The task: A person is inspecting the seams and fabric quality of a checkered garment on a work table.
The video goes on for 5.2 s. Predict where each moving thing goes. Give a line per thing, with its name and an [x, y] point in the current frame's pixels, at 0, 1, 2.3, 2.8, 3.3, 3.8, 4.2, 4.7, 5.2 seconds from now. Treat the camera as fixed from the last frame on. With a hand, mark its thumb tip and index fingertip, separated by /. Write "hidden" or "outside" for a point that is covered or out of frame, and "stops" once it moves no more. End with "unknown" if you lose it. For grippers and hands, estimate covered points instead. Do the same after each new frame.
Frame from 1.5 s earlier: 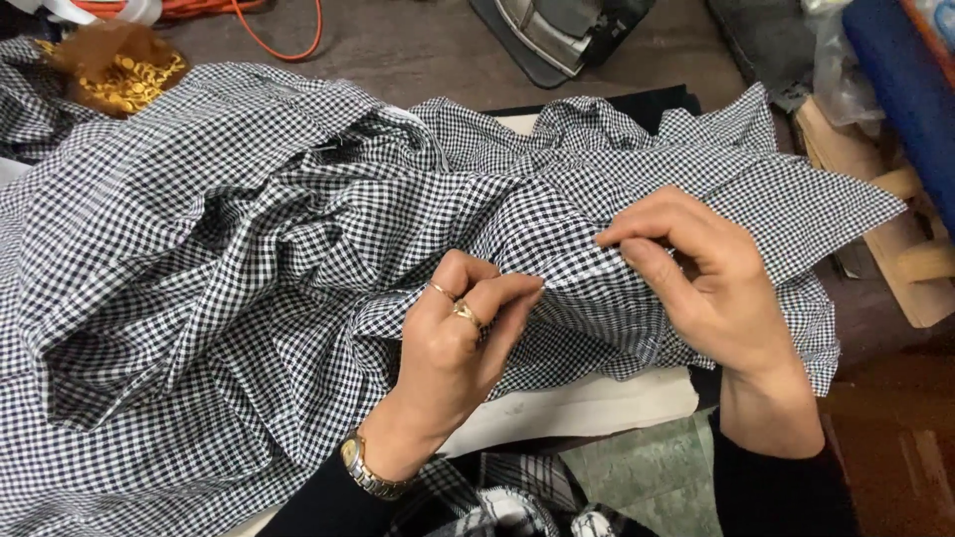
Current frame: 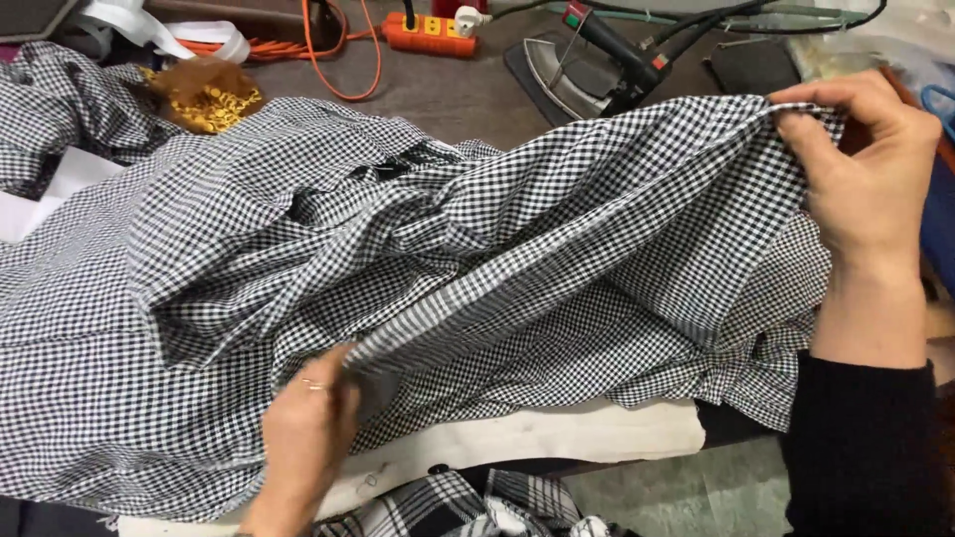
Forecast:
black-and-white checkered garment: [403, 291] [434, 274] [445, 306] [481, 267] [493, 251] [490, 277] [450, 233] [428, 234] [466, 229]
left hand: [342, 383]/[346, 346] [395, 340]/[390, 301] [523, 292]/[524, 281] [567, 133]/[567, 143] [598, 184]/[610, 167] [567, 230]/[583, 208] [541, 297]/[552, 287] [545, 272]/[557, 255] [540, 299]/[551, 277]
right hand: [783, 113]/[780, 91] [720, 222]/[701, 207] [717, 279]/[698, 284] [702, 297]/[682, 299] [683, 343]/[649, 334] [660, 255]/[645, 223] [611, 286]/[599, 274] [591, 282]/[579, 268] [572, 279]/[581, 279]

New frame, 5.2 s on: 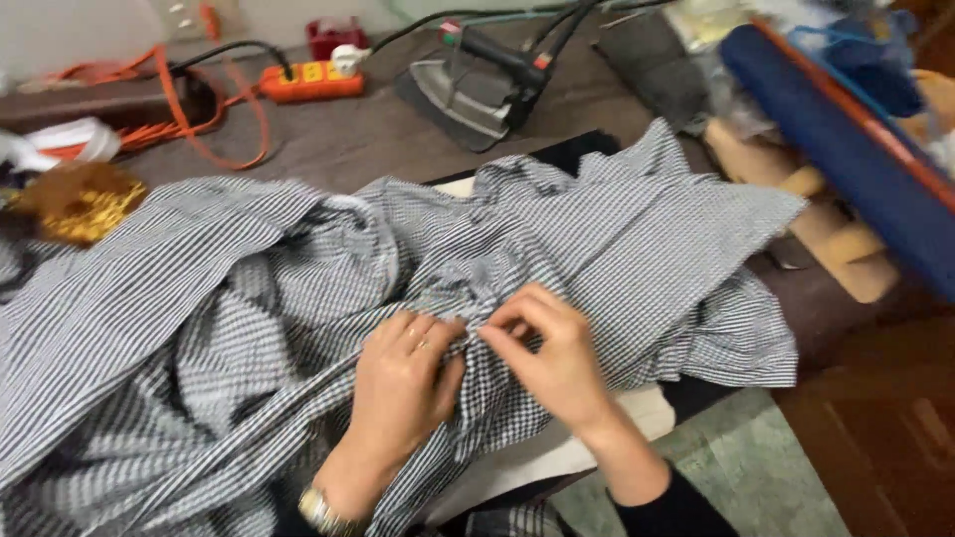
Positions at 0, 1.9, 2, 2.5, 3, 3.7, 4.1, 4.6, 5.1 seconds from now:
black-and-white checkered garment: [358, 306] [402, 306] [384, 321] [324, 358] [314, 352] [309, 359] [307, 350] [303, 352] [310, 347]
right hand: [479, 330]/[488, 328] [768, 199]/[773, 201] [799, 202]/[799, 209] [548, 296]/[532, 278] [508, 319]/[494, 313] [461, 383]/[499, 328] [507, 347]/[493, 339] [605, 284]/[598, 251] [614, 303]/[591, 268]

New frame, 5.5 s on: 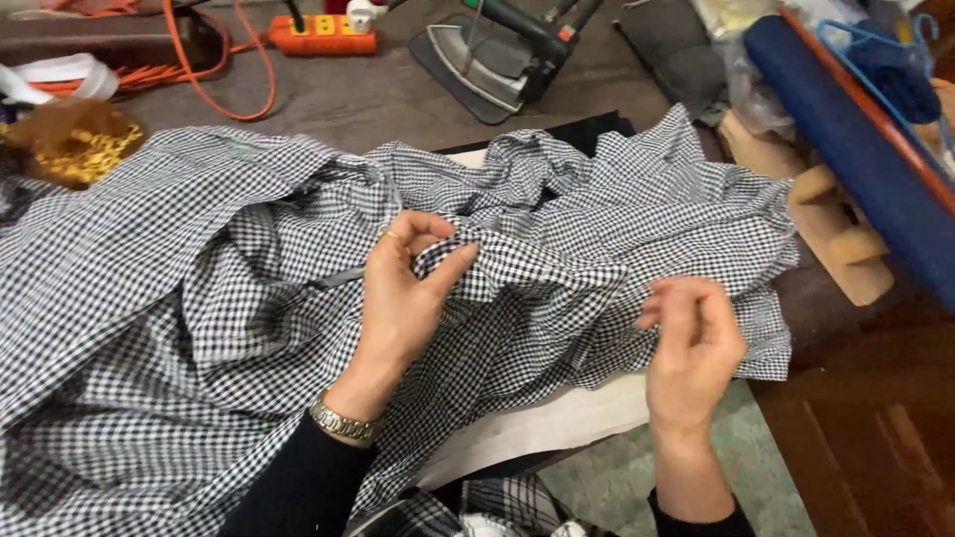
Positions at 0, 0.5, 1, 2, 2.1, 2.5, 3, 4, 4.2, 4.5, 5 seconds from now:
black-and-white checkered garment: [336, 313] [347, 322] [365, 330] [362, 329] [361, 329] [367, 331] [371, 329] [364, 334] [360, 338] [359, 329] [345, 324]
left hand: [475, 248]/[451, 226] [486, 244]/[473, 221] [503, 293]/[499, 267] [506, 302]/[498, 277] [505, 299]/[500, 281] [496, 295]/[499, 278] [489, 291]/[493, 274] [497, 284]/[502, 266] [493, 285]/[498, 265] [491, 290]/[494, 270] [460, 296]/[461, 279]
right hand: [671, 286]/[651, 286] [622, 326]/[608, 304] [655, 294]/[628, 274] [591, 336]/[590, 308] [590, 338]/[588, 310] [634, 320]/[609, 313] [654, 346]/[625, 300] [698, 298]/[688, 281] [706, 292]/[686, 276] [669, 297]/[678, 280] [664, 291]/[674, 277]

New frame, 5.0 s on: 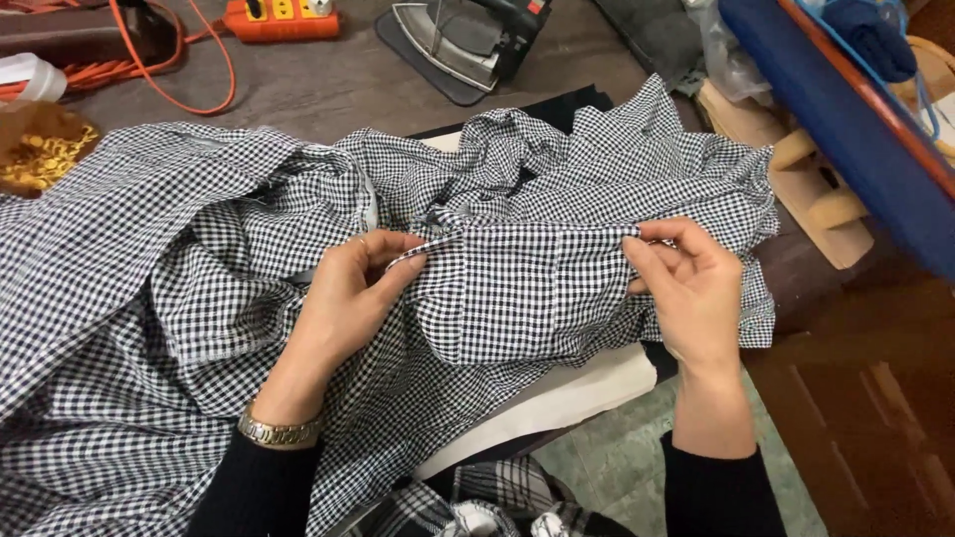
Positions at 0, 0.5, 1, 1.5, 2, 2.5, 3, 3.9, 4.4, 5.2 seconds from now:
black-and-white checkered garment: [306, 298] [320, 299] [318, 306] [325, 312] [310, 291] [317, 295] [311, 294] [322, 295] [298, 239] [316, 307]
left hand: [422, 264]/[424, 247] [461, 302]/[455, 261] [476, 323]/[468, 313] [487, 300]/[481, 264] [466, 253]/[454, 252] [471, 261]/[462, 244] [470, 266]/[472, 241] [291, 254]/[312, 276] [441, 335]/[409, 253] [451, 289]/[449, 270]
right hand: [629, 247]/[639, 233] [627, 248]/[637, 234] [615, 229]/[621, 222] [611, 231]/[612, 227] [628, 255]/[628, 240] [581, 253]/[568, 226] [492, 255]/[501, 252] [484, 274]/[499, 273] [489, 262]/[496, 266] [551, 337]/[567, 282]

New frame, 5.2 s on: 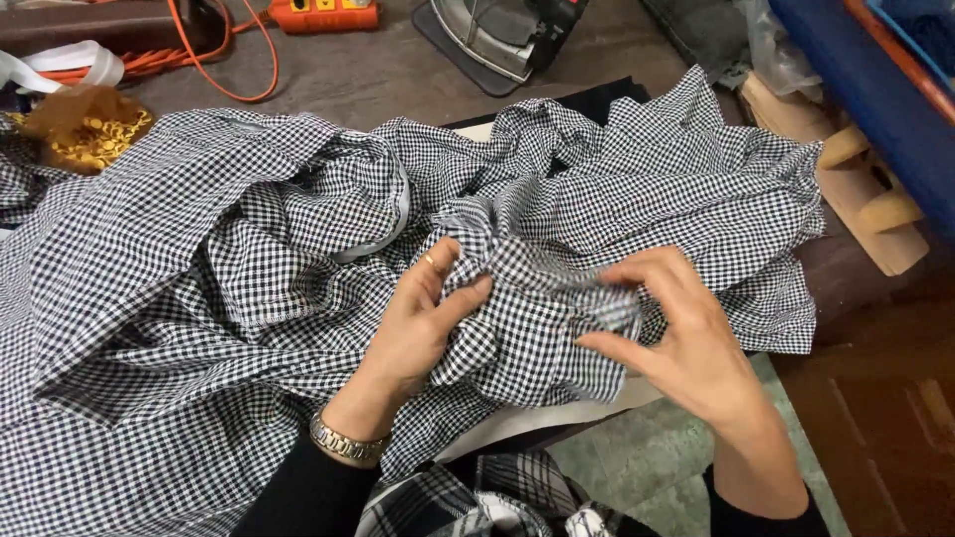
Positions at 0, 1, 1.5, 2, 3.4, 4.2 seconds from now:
black-and-white checkered garment: [358, 298] [349, 286] [359, 285] [353, 286] [369, 275] [383, 274]
left hand: [490, 286]/[489, 267] [495, 257]/[446, 184] [493, 261]/[440, 192] [496, 275]/[458, 205] [385, 324]/[376, 327] [367, 303]/[380, 281]
right hand: [588, 339]/[606, 283] [622, 309]/[632, 263] [617, 303]/[618, 269] [620, 295]/[619, 279] [553, 242]/[557, 240] [606, 165]/[615, 182]

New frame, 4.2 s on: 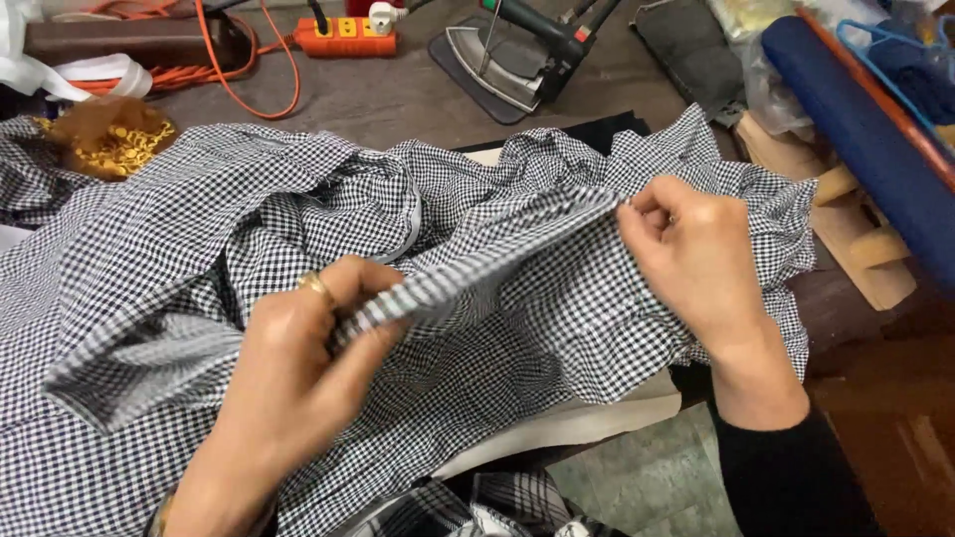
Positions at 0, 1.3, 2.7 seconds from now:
black-and-white checkered garment: [410, 306] [392, 318] [382, 316]
left hand: [398, 336]/[411, 315] [599, 446]/[575, 369] [603, 414]/[631, 375]
right hand: [624, 209]/[632, 226] [592, 241]/[590, 249] [580, 264]/[594, 253]

